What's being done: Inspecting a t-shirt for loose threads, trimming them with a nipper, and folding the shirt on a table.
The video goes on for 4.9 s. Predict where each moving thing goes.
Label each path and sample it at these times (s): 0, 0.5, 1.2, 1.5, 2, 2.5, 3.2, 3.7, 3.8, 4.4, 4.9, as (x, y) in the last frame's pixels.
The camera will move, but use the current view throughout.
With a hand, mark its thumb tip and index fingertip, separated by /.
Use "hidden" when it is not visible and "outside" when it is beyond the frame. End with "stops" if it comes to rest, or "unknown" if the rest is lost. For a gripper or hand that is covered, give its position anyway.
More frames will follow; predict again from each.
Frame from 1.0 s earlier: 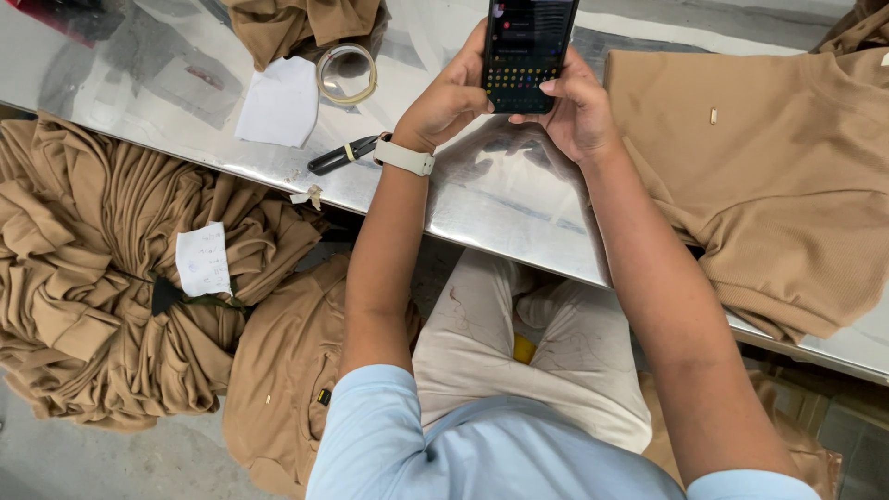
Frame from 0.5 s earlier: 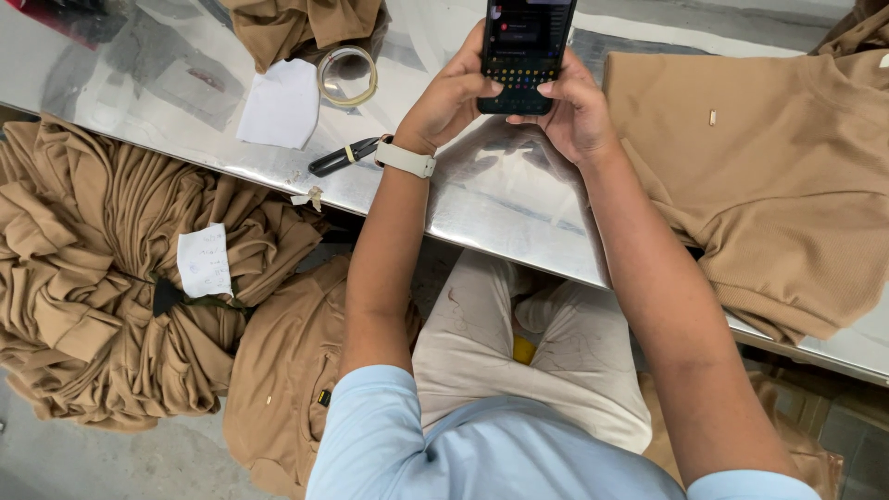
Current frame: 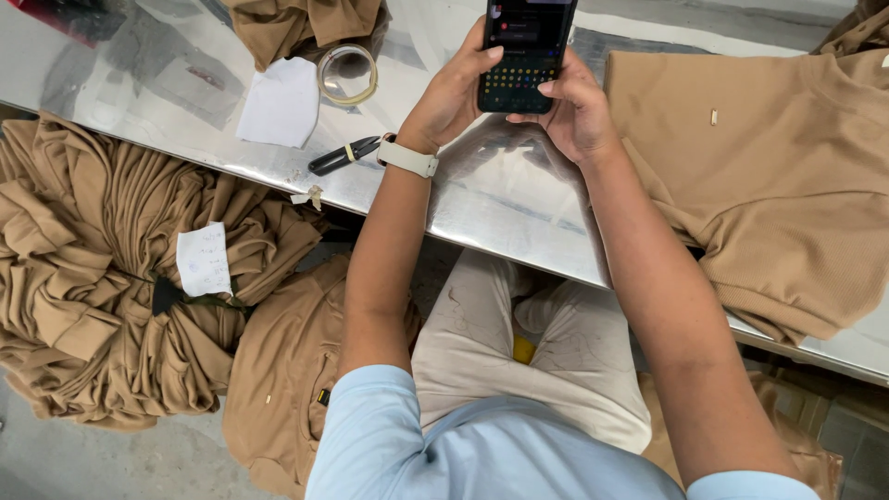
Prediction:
left hand: (502, 49)/(520, 21) (511, 51)/(517, 10) (486, 88)/(515, 18) (488, 105)/(513, 14) (492, 105)/(513, 15) (492, 105)/(514, 15) (492, 106)/(513, 13) (494, 104)/(513, 13) (494, 104)/(513, 12) (507, 79)/(519, 14) (501, 39)/outside
right hand: (541, 89)/(527, 48) (539, 89)/(525, 51) (551, 84)/(528, 50) (555, 83)/(531, 51) (545, 98)/(527, 53) (535, 105)/(525, 48) (526, 98)/(528, 53) (546, 84)/(530, 52) (551, 73)/(531, 49) (518, 102)/(527, 41) (497, 103)/(542, 18)

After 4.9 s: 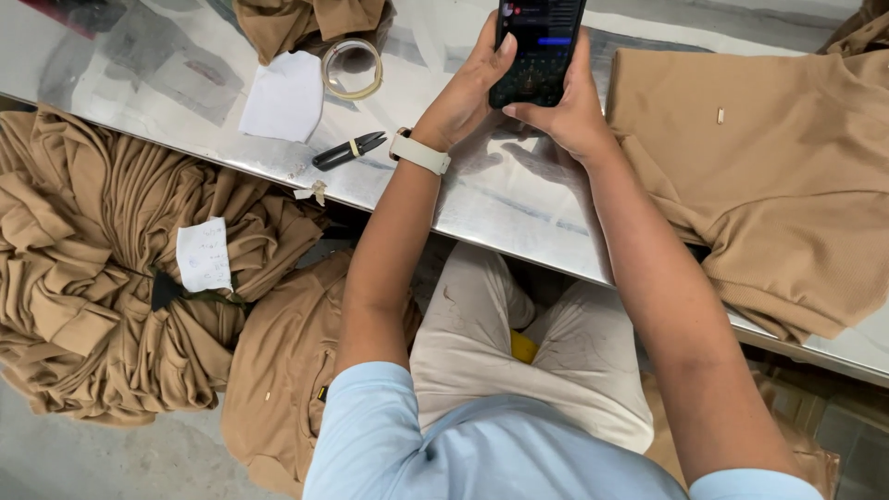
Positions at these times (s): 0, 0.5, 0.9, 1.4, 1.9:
black smartphone: (536, 44) (534, 42) outside (540, 36) outside
left hand: (510, 39)/outside (505, 32)/outside (506, 30)/outside (514, 24)/outside outside
right hand: (504, 103)/(552, 18) (507, 105)/(551, 18) (504, 99)/(538, 19) (523, 88)/(532, 22) (583, 49)/(568, 17)

